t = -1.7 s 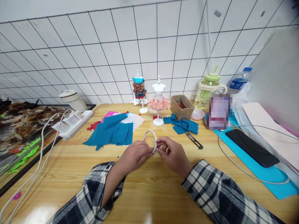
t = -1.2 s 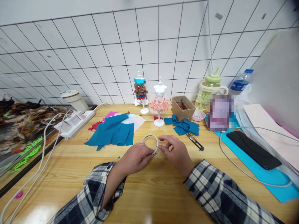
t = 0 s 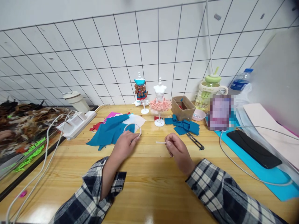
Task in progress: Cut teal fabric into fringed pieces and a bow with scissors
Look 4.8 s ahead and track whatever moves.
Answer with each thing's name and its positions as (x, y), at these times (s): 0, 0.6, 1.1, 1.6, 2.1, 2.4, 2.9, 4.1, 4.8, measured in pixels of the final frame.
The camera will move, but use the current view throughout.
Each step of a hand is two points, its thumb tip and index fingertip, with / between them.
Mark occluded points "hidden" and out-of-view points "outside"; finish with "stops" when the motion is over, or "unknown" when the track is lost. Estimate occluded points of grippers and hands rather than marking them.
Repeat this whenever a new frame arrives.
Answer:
white double-sided tape roll: (133, 132) (138, 137) stops
short white tape strip: (161, 142) (157, 148) (154, 144) (158, 143) (158, 145) (158, 145) (162, 142) (183, 135) (183, 135)
left hand: (140, 137)/(141, 136) (158, 150)/(159, 152) (155, 147)/(159, 147) (155, 153)/(162, 147) (158, 152)/(162, 152) (156, 151)/(159, 153) (153, 153)/(159, 158) (156, 154)/(161, 158) (155, 154)/(158, 163)
right hand: (168, 142)/(168, 146) (161, 146)/(163, 149) (164, 142)/(165, 131) (160, 149)/(158, 149) (159, 148)/(158, 149) (158, 149)/(157, 150) (168, 138)/(168, 140) (191, 113)/(189, 103) (160, 155)/(156, 151)

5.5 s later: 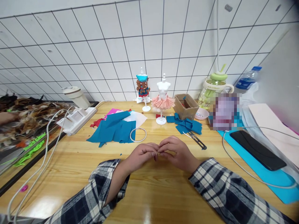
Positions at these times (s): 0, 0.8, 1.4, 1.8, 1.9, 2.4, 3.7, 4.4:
left hand: (159, 154)/(158, 164) (163, 148)/(163, 145) (172, 144)/(169, 142) (173, 149)/(168, 144) (172, 148)/(168, 144) (172, 148)/(168, 144) (172, 149)/(170, 144) (173, 149)/(170, 142)
right hand: (161, 153)/(158, 153) (175, 134)/(173, 129) (177, 134)/(177, 135) (177, 135)/(173, 135) (176, 135)/(173, 135) (175, 136)/(172, 136) (175, 136)/(174, 137) (180, 136)/(179, 136)

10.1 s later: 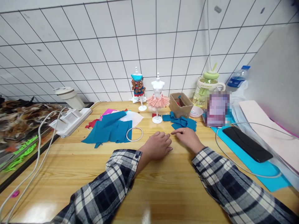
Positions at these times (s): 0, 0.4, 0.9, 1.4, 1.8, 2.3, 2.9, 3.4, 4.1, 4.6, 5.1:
white double-sided tape roll: (135, 134) (135, 134) (135, 134) (135, 134) (135, 134) (135, 134) (135, 134) (135, 134) (133, 135) (145, 133) (152, 139)
left hand: (173, 149)/(169, 144) (172, 148)/(169, 143) (172, 148)/(169, 143) (171, 148)/(168, 143) (170, 143)/(167, 142) (170, 144)/(166, 144) (169, 145)/(165, 144) (165, 139)/(162, 141) (131, 141)/(131, 141) (145, 139)/(145, 138) (159, 145)/(161, 134)
right hand: (179, 133)/(173, 133) (176, 135)/(171, 135) (180, 133)/(176, 134) (175, 135)/(169, 133) (176, 135)/(170, 134) (179, 132)/(175, 133) (180, 132)/(176, 134) (182, 133)/(178, 137) (181, 131)/(177, 133) (164, 140)/(162, 139) (161, 140)/(162, 133)

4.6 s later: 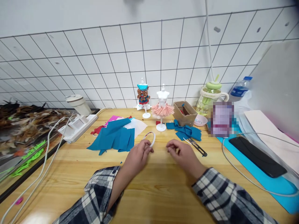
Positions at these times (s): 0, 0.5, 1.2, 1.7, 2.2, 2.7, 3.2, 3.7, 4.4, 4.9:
white double-sided tape roll: (149, 141) (156, 147) (157, 148) (157, 147) (158, 146) (156, 144) (156, 146) (156, 148) (156, 146) (155, 144)
short white tape strip: (188, 142) (188, 142) (184, 140) (186, 140) (186, 110) hidden hidden hidden hidden hidden
left hand: (150, 148)/(150, 146) (163, 155)/(165, 143) (161, 157)/(158, 162) (160, 157)/(157, 162) (160, 154)/(159, 156) (158, 150)/(156, 155) (160, 156)/(159, 159) (159, 159)/(160, 161) (159, 154)/(159, 156) (155, 147)/(155, 153)
right hand: (169, 149)/(167, 148) (166, 149)/(167, 141) (185, 142)/(186, 145) (191, 140)/(192, 144) (191, 113)/(190, 113) (182, 126)/(181, 121) (163, 152)/(162, 141) (163, 155)/(165, 153) (170, 146)/(168, 148) (167, 151)/(164, 154)

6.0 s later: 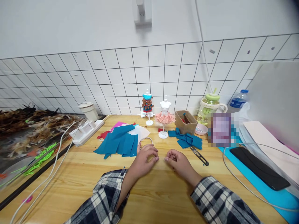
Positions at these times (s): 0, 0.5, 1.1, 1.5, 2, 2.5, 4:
short white tape strip: (163, 153) (163, 153) (167, 152) (166, 154) (162, 158) (159, 156) (191, 118)
left hand: (159, 158)/(159, 158) (159, 155)/(159, 157) (158, 155)/(168, 154) (163, 159)/(167, 157) (161, 156)/(161, 159) (159, 157)/(161, 159) (156, 150)/(155, 150)
right hand: (165, 159)/(168, 160) (168, 153)/(169, 150) (168, 155)/(166, 156) (168, 155)/(167, 156) (164, 160)/(160, 158) (165, 161)/(159, 157) (195, 120)/(195, 120)

